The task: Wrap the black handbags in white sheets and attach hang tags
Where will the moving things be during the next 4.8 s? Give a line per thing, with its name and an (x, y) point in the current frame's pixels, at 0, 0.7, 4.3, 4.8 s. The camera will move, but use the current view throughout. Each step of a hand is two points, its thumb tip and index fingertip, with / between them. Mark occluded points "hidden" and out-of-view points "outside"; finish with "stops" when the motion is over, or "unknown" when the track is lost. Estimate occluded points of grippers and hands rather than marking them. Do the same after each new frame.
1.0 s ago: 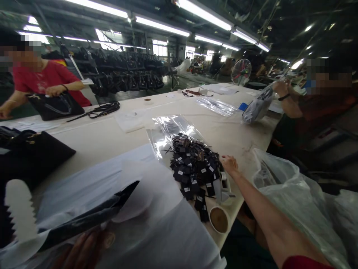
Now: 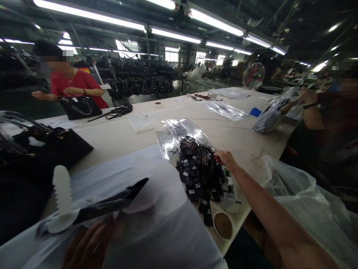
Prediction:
black handbag: (103, 220) (98, 225) (64, 234) (62, 237)
white wrapping sheet: (131, 228) (93, 247) (88, 240) (71, 252)
black hang tag: (214, 157) (165, 218) hidden hidden
left hand: (103, 246)/(112, 230) (170, 222)/(172, 210) (67, 216)/(69, 228) (61, 218)/(63, 227)
right hand: (214, 154)/(213, 157) (169, 214)/(171, 217) (80, 215)/(71, 219) (88, 220)/(81, 222)

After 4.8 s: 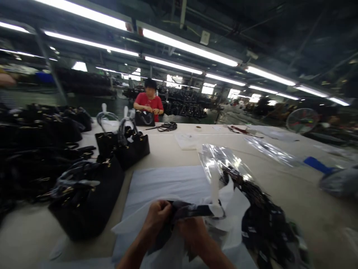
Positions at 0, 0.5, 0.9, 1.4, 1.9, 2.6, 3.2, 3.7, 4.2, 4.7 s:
black handbag: (182, 223) (176, 224) (180, 226) (182, 231) stops
white wrapping sheet: (196, 239) (175, 246) (174, 249) (180, 248) (180, 241) (184, 238) stops
black hang tag: hidden (189, 245) (183, 258) outside (171, 261) (171, 255) (183, 255) (172, 243) (175, 236) (173, 233)
left hand: (173, 206)/(169, 214) (168, 207)/(165, 211) (165, 221)/(166, 229) (167, 236)/(170, 233) (161, 252)/(167, 245) outside (170, 268)/(166, 264) outside/(171, 266) (172, 265)/(174, 261) (168, 249)/(173, 251)
right hand: (176, 216)/(170, 215) (178, 220)/(173, 218) (177, 224)/(174, 232) (173, 247)/(173, 235) (174, 265)/(177, 243) (168, 256)/(167, 264) (180, 245)/(178, 247) (174, 232)/(173, 245) (173, 240)/(173, 253) (172, 245)/(164, 253)

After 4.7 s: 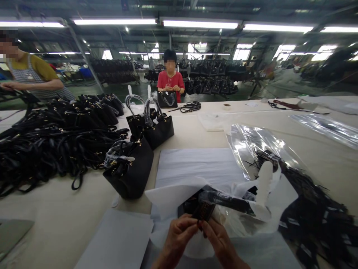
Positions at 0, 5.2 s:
black hang tag: (203, 212) outside

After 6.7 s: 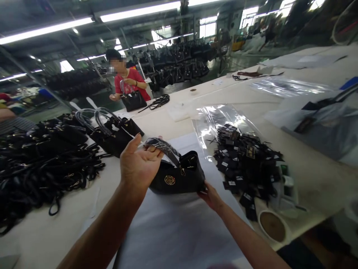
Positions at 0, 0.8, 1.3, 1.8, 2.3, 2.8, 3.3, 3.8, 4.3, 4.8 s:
black handbag with gold emblem: (176, 176) (175, 185) (177, 182) (175, 180) (171, 183) stops
left hand: (141, 135)/(151, 135) (150, 145)/(156, 140) (155, 149)/(159, 145) (170, 191)/(161, 183) outside/(187, 249) outside outside outside outside/(192, 250) (186, 255)/(190, 255)
right hand: (202, 179)/(201, 181) (199, 177)/(195, 180) (199, 176)/(196, 180) (267, 224)/(268, 218) (216, 259)/(213, 255) (207, 258)/(197, 245) (205, 251)/(196, 239) (201, 239)/(195, 225) (197, 228)/(193, 215) (198, 224)/(192, 213)

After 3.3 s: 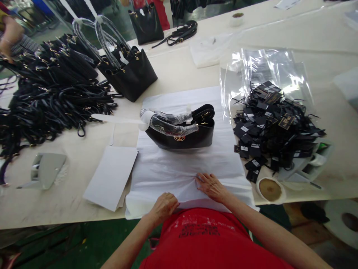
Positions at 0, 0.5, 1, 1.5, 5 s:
white wrapping sheet: (185, 163) (184, 163) (184, 161) (184, 160) (179, 131)
left hand: (178, 202)/(175, 208) (183, 201)/(183, 200) (193, 205)/(189, 185) (183, 186)/(186, 187) unknown
right hand: (199, 188)/(194, 179) (198, 180)/(195, 170) (197, 173)/(195, 163) (198, 171)/(195, 162) (192, 109)/(193, 100)

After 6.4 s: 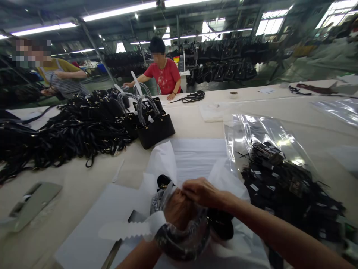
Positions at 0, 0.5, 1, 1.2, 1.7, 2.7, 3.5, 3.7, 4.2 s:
black handbag with gold emblem: (193, 213) (191, 220) (190, 218) (193, 215) (195, 211) (196, 178) (197, 182) stops
white wrapping sheet: (193, 202) (193, 222) (191, 221) (191, 228) (188, 238) (189, 204) (196, 205) (195, 211) (199, 213)
left hand: (188, 200)/(192, 198) (184, 213)/(189, 206) (178, 212)/(184, 209) (177, 213)/(186, 212) (179, 208)/(187, 204) (191, 184)/(194, 184) (190, 192)/(200, 188) (188, 192)/(203, 188) (186, 192)/(204, 191)
right hand: (185, 190)/(188, 194) (185, 203)/(182, 205) (197, 221)/(186, 221) (237, 239)/(229, 225) (185, 218)/(181, 202) (194, 207)/(193, 198) (237, 189)/(230, 181) (262, 210)/(255, 201) outside

